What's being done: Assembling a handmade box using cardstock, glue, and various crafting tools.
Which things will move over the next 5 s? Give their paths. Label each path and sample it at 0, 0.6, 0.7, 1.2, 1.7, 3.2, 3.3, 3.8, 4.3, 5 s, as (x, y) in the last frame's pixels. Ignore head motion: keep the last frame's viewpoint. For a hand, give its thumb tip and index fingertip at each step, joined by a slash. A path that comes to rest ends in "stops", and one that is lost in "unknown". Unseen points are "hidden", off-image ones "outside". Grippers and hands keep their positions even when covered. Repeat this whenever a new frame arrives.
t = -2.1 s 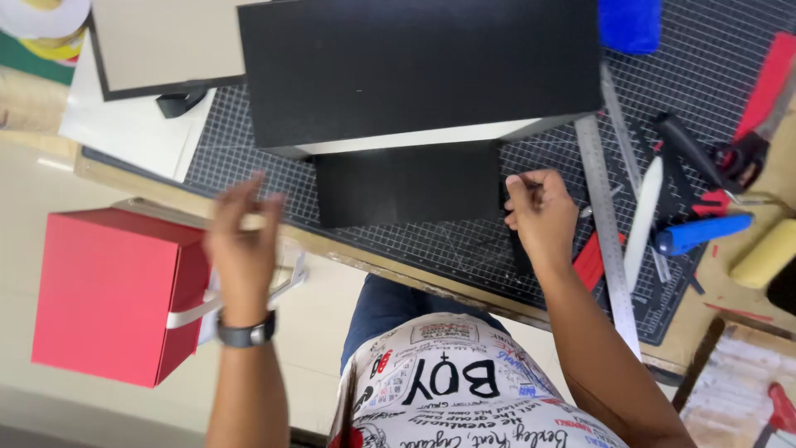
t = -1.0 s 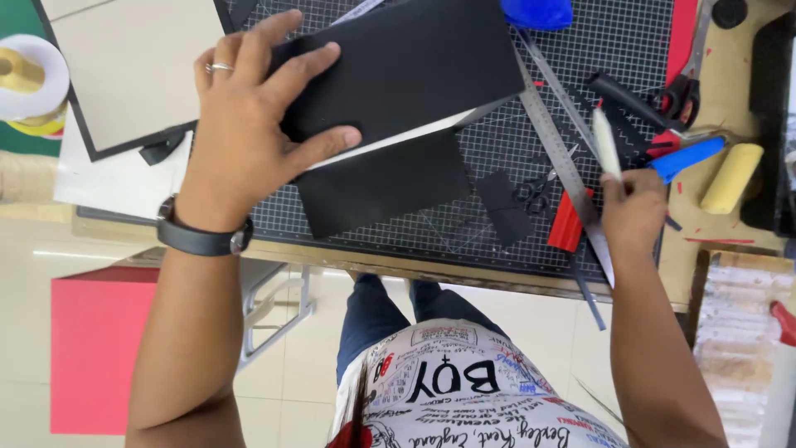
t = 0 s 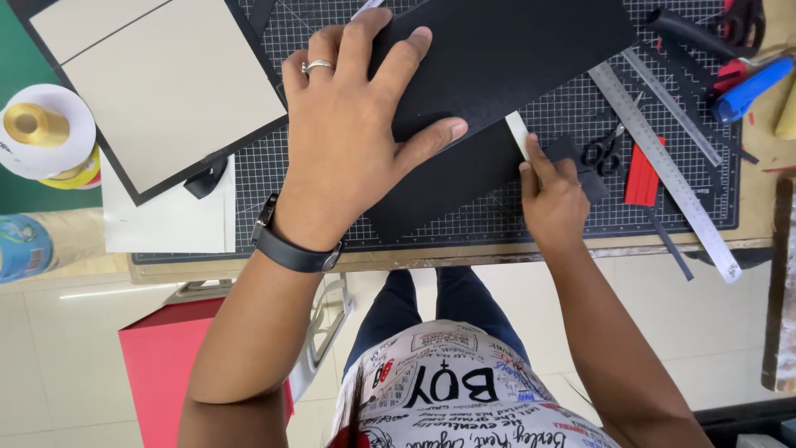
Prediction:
black cardstock box with flap: (479, 81) (484, 79) (481, 81) (490, 81) (493, 85) (494, 82) (491, 80) (490, 85) (488, 82) (458, 90)
white bone folder: (526, 146) (524, 146) (512, 155) (561, 118) (543, 116) (554, 138) (526, 160) (516, 146) (450, 186) (413, 199)
right hand: (526, 169)/(530, 139) (522, 173)/(535, 142) (518, 181)/(526, 151) (528, 122)/(531, 123) (520, 119)/(530, 126) (562, 158)/(582, 135) (536, 191)/(549, 163) (519, 166)/(526, 140) (455, 214)/(463, 183) (417, 228)/(413, 207)

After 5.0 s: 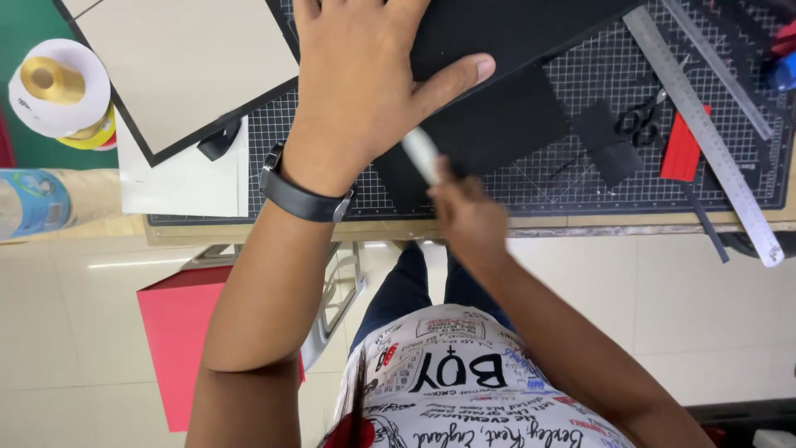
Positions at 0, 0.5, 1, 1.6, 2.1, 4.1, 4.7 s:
black cardstock box with flap: (479, 50) (474, 51) (469, 52) (461, 59) (474, 52) hidden outside
white bone folder: (428, 164) (411, 167) (403, 173) (525, 103) (469, 136) (401, 178) (653, 79)
right hand: (431, 199)/(427, 177) (417, 196)/(416, 167) (424, 194)/(429, 163) (510, 145)/(521, 114) (483, 164)/(489, 134) (417, 202)/(418, 172) (645, 101)/(666, 70)

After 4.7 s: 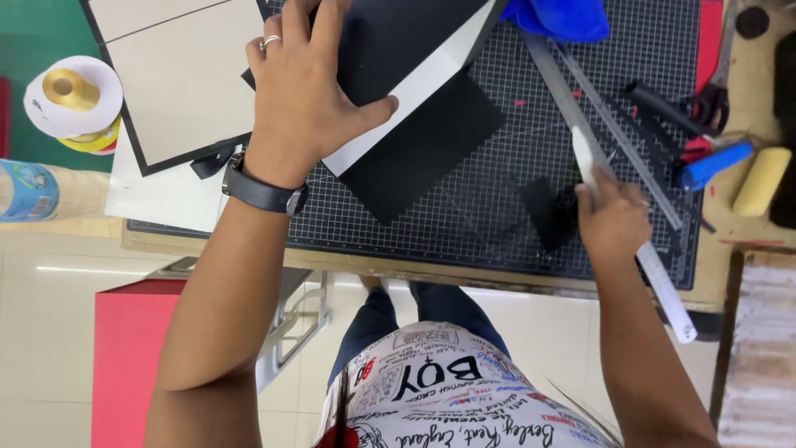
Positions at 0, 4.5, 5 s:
white bone folder: (588, 168) (638, 79) (357, 201)
right hand: (582, 185)/(599, 163) (630, 106)/(644, 74) (383, 220)/(367, 190)

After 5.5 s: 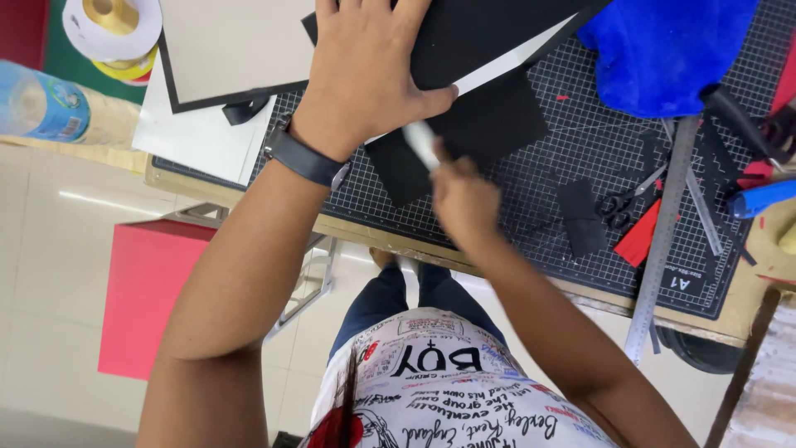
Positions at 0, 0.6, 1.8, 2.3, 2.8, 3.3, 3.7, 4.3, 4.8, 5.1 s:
black cardstock box with flap: (456, 47) (450, 47) hidden hidden hidden (469, 58) (463, 60) (450, 67) (443, 69) (429, 48)
white bone folder: (427, 149) (514, 101) (409, 165) (501, 130) (586, 106) (452, 148) (428, 158) (489, 121) (754, 189) outside
right hand: (440, 176)/(434, 143) (510, 134)/(519, 102) (412, 176)/(402, 155) (509, 140)/(502, 119) (588, 116)/(589, 97) (467, 163)/(467, 159) (447, 177)/(442, 158) (492, 148)/(489, 124) (741, 212)/(791, 187) (767, 194)/outside

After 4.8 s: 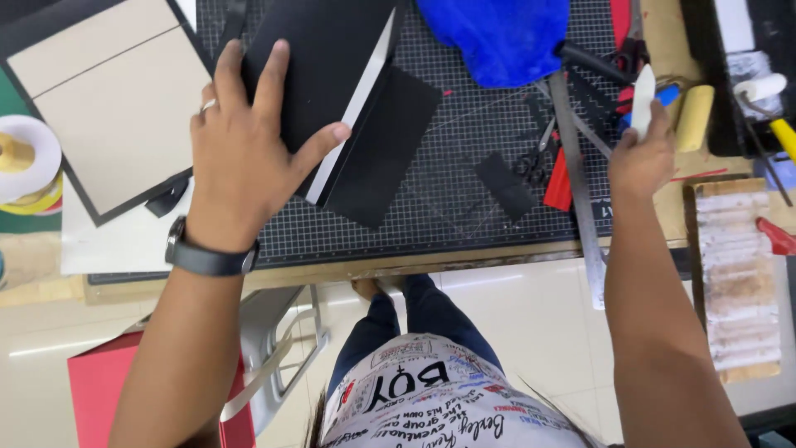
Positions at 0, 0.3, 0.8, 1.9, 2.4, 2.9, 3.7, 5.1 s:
black cardstock box with flap: (330, 100) (308, 86) (298, 85) (298, 85) (298, 85) (298, 85) (336, 129) (315, 113)
white bone folder: (642, 109) (663, 72) (684, 96) stops
blue cloth: (500, 37) (500, 37) (508, 2) (574, 3) stops
straight steel ruler: (576, 168) (576, 168) (575, 163) (621, 109) stops
L-shaped metal square ruler: (585, 127) (585, 127) (585, 127) (499, 47) (511, 57) (501, 91) (382, 160) (383, 53)
red plastic scraper: (558, 182) (558, 182) (558, 182) (558, 182) (570, 175) stops
small black scissors: (535, 158) (535, 158) (535, 158) (535, 158) (548, 148) (548, 159) stops
left hand: (346, 127)/(277, 39) (352, 141)/(285, 62) (507, 79)/(496, 18) (567, 93)/(576, 37) (580, 200)/(570, 151) (427, 122)/(373, 37) (382, 118)/(317, 45) (385, 122)/(375, 102)
right hand: (633, 131)/(659, 97) (645, 109)/(665, 83) (593, 185)/(615, 180) (593, 150)/(604, 134) (616, 164)/(623, 141) (591, 224)/(577, 200) (382, 287)/(392, 242) outside

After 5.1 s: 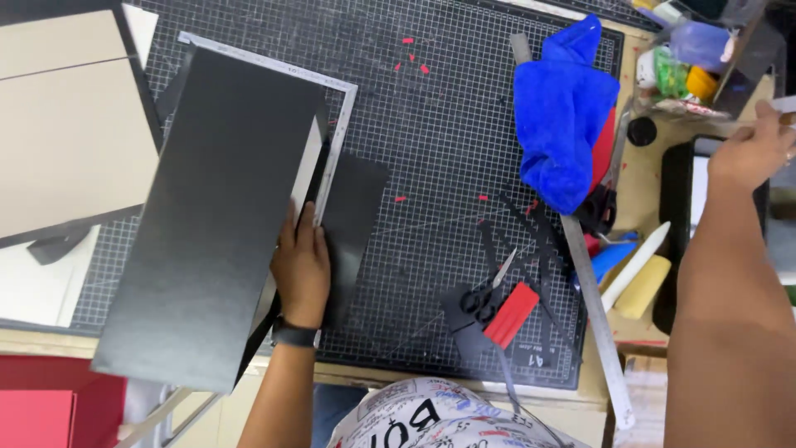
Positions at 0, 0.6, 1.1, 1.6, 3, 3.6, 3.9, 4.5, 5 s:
L-shaped metal square ruler: (333, 156) (338, 143) (335, 148) (329, 153) (335, 150) (336, 149) (331, 149) (338, 145) (341, 140)
blue utility knife: (609, 259) (609, 259) (609, 259) (609, 259) (609, 259) (620, 248) (621, 241) (633, 270) (484, 311)
left hand: (317, 229)/(311, 205) (322, 218)/(317, 195) (324, 217)/(317, 199) (305, 216)/(307, 220) (306, 192)/(315, 203) (299, 183)/(308, 187) (298, 179)/(304, 180) (304, 174)/(308, 171) (332, 156)/(311, 154)

